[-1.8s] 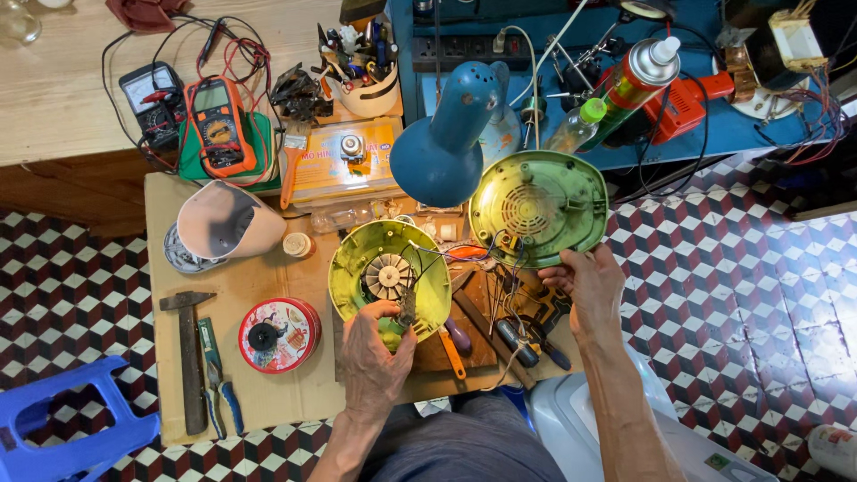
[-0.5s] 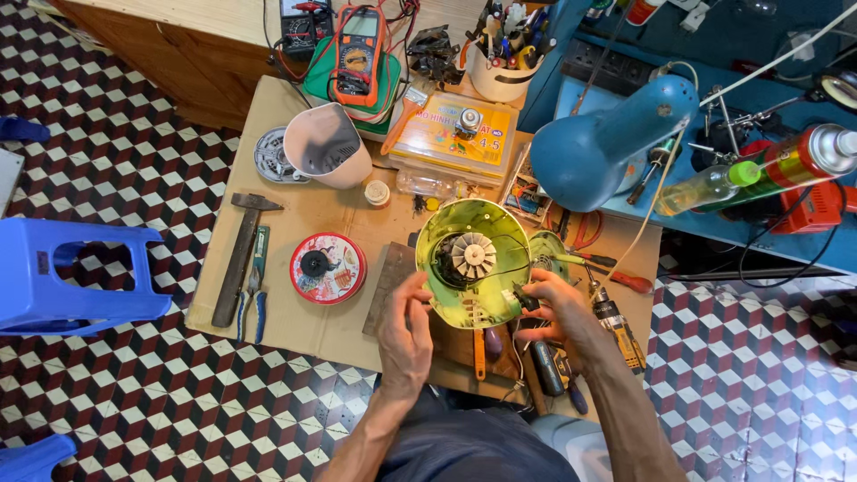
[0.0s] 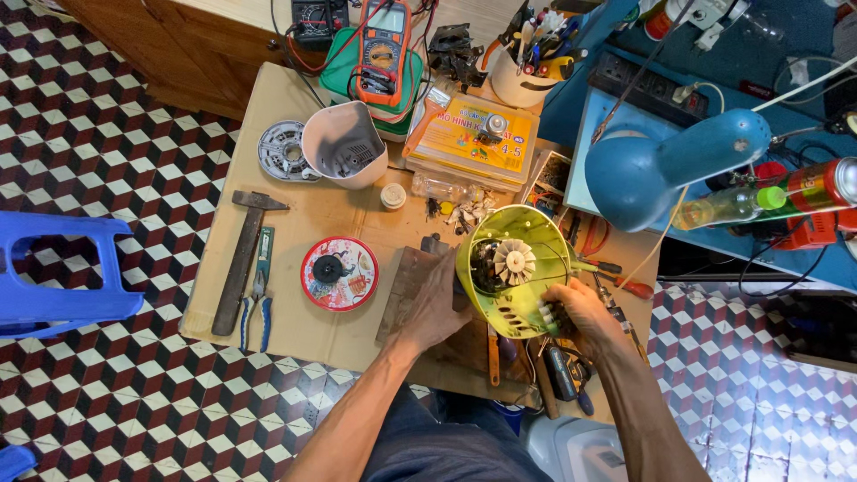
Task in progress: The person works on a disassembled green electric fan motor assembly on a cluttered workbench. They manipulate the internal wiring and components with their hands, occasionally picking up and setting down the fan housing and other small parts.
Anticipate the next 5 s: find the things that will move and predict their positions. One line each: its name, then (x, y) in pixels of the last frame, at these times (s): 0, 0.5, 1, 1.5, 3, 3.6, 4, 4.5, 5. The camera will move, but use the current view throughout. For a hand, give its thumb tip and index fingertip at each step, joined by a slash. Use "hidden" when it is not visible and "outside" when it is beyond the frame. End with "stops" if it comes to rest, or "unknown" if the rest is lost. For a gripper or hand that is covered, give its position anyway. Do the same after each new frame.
green motor housing: (518, 270) (536, 286) (535, 293) (528, 294) (506, 250) (499, 329) (488, 314) (472, 314) (480, 308)
blue tin can of parts: hidden hidden hidden hidden hidden (462, 220) (462, 220) (469, 225) (395, 214)
push-button switch block: (553, 316) (564, 341) (561, 352) (553, 336) (525, 295) (522, 371) (507, 352) (495, 354) (499, 348)
left hand: (474, 307)/(456, 246) (499, 311)/(478, 242) (499, 302)/(477, 241) (491, 302)/(477, 246) (475, 255)/(475, 197) (470, 322)/(464, 272) (457, 310)/(451, 267) (477, 224)/(468, 200) (394, 249)/(390, 241)
right hand: (547, 292)/(548, 292) (566, 313)/(561, 305) (559, 322)/(557, 311) (556, 311)/(554, 311) (527, 271)/(524, 274) (526, 345)/(520, 341) (509, 330)/(511, 334) (499, 329)/(503, 334) (501, 326)/(499, 331)

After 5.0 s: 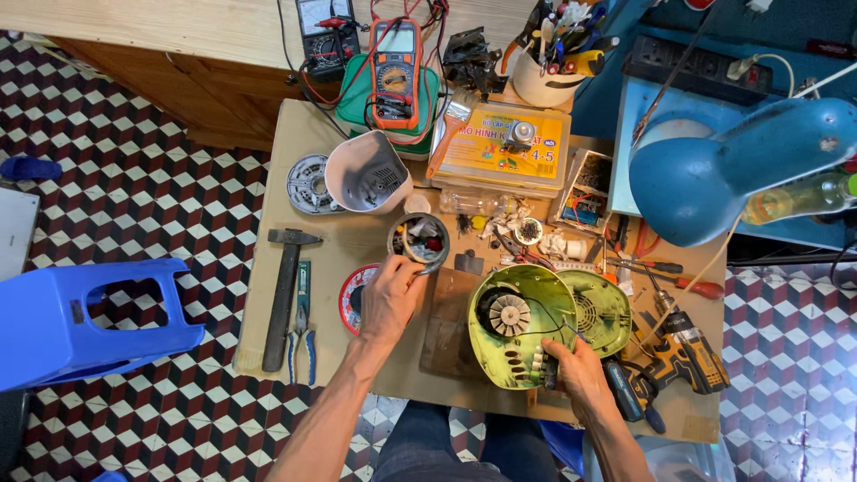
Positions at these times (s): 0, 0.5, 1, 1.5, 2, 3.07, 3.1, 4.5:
green motor housing: (522, 324) (521, 326) (526, 324) (522, 323) (527, 320) (518, 327) (519, 326) (490, 314)
blue tin can of parts: (418, 244) (397, 242) (390, 235) stops
push-button switch block: (546, 367) (546, 369) (549, 366) (548, 361) (545, 362) (531, 354) (531, 354) (496, 312)
left hand: (423, 277)/(418, 269) (404, 279)/(396, 256) (465, 307)/(475, 297) (467, 303)/(475, 295) (468, 297)/(477, 290) (466, 324)/(458, 306) (465, 327)/(457, 308) (504, 346)/(490, 316)
right hand: (546, 342)/(545, 347) (547, 341)/(547, 345) (557, 339)/(553, 342) (554, 335)/(557, 339) (549, 335)/(555, 331) (564, 348)/(572, 329) (567, 348)/(575, 330) (517, 305)/(510, 295)

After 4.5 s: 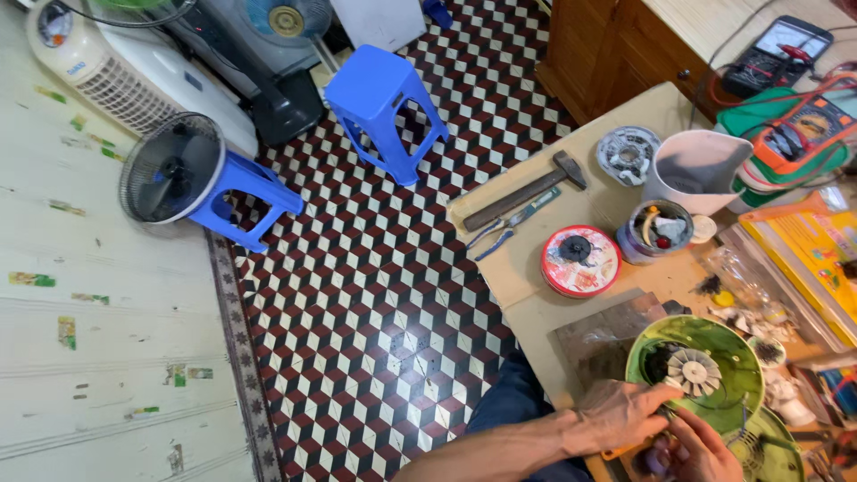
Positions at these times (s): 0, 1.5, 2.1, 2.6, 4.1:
green motor housing: (696, 376) (696, 376) (696, 376) (696, 376) (683, 389)
push-button switch block: (668, 398) (638, 390) (651, 395) (661, 409) (685, 446)
left hand: (665, 421)/(676, 388) (644, 403)/(628, 381) (633, 412)/(638, 388) (639, 431)/(653, 407) (614, 401)/(609, 383)
right hand: (675, 419)/(673, 407) (679, 439)/(684, 442) (685, 440)/(685, 443) (693, 433)/(694, 433) (700, 472)/(692, 452)

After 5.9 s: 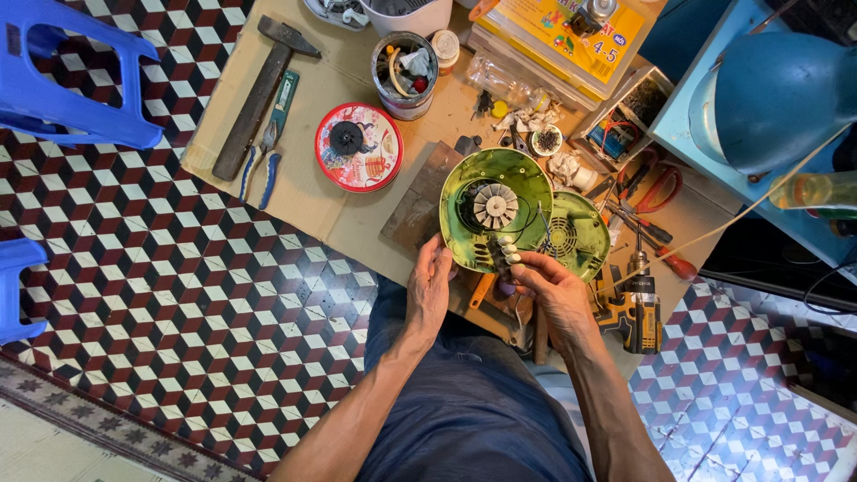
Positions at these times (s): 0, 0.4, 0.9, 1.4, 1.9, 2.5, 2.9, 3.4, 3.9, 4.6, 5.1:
push-button switch block: (503, 254) (497, 255) (499, 243) (495, 243) (494, 246) (493, 248) (493, 253) (494, 248) (492, 245) (486, 251) (491, 255)
left hand: (445, 250)/(446, 233) (462, 255)/(463, 242) (475, 255)/(478, 256) (485, 262)/(482, 263) (480, 266)/(479, 261) (483, 258)/(496, 262) (487, 262)/(495, 258) (496, 275)/(496, 260) (472, 263)/(475, 255) (466, 266)/(471, 265) (477, 284)/(497, 245)
right hand: (518, 269)/(516, 258) (507, 268)/(510, 251) (504, 248)/(509, 234) (501, 247)/(505, 233) (504, 261)/(513, 245) (492, 275)/(492, 255) (505, 255)/(514, 245) (507, 247)/(513, 242) (511, 258)/(509, 239) (488, 269)/(496, 246) (489, 281)/(501, 255)

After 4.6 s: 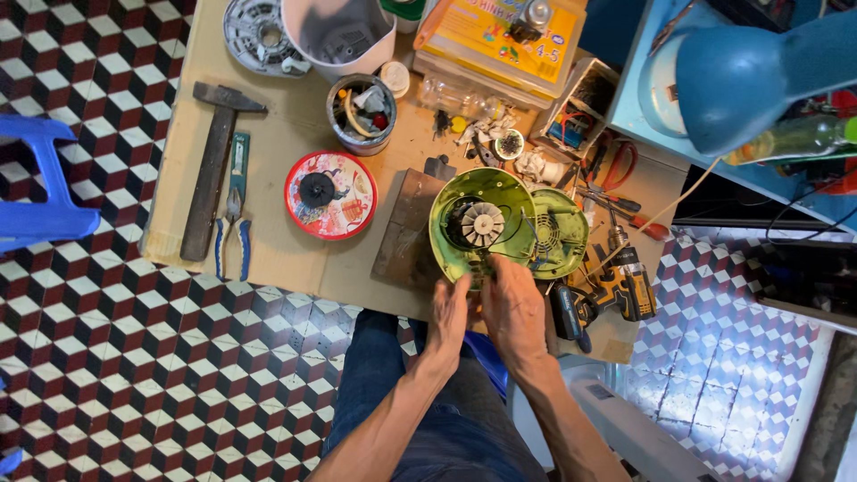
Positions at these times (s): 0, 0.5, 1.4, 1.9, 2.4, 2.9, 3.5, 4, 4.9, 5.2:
green vented base cover: (552, 233) (552, 233) (540, 255) (558, 245) stops
push-button switch block: (482, 266) (487, 269) (498, 273) (490, 274) (477, 261) (484, 254) (494, 257) (489, 257) (485, 254) (479, 257)
left hand: (463, 280)/(467, 277) (481, 300)/(493, 260) (492, 299)/(491, 266) (487, 295)/(484, 262) (464, 291)/(453, 250) (445, 256)/(454, 243) (427, 245)/(452, 232) (429, 244)/(461, 237) stops
right hand: (488, 283)/(491, 260) (493, 295)/(499, 269) (533, 302)/(538, 304) (516, 301)/(527, 288) (478, 278)/(493, 257) (471, 255)/(493, 249) (492, 260)/(497, 252) (488, 257)/(489, 248) (488, 252)/(491, 245) (483, 257)/(487, 245)

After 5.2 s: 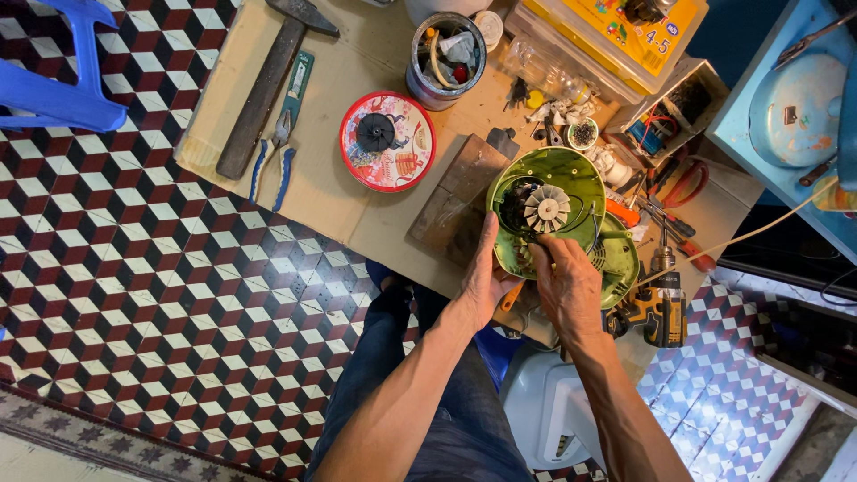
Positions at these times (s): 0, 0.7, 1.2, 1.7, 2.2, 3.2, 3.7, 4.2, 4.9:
green motor housing: (545, 213) (553, 201) (542, 199) (538, 202) (539, 196) (547, 202) stops
left hand: (485, 220)/(511, 222) (523, 252)/(519, 247) (517, 245)/(521, 246) (514, 247)/(511, 249) (512, 246)/(509, 252) (520, 255)/(515, 243) (524, 256)/(518, 241) stops

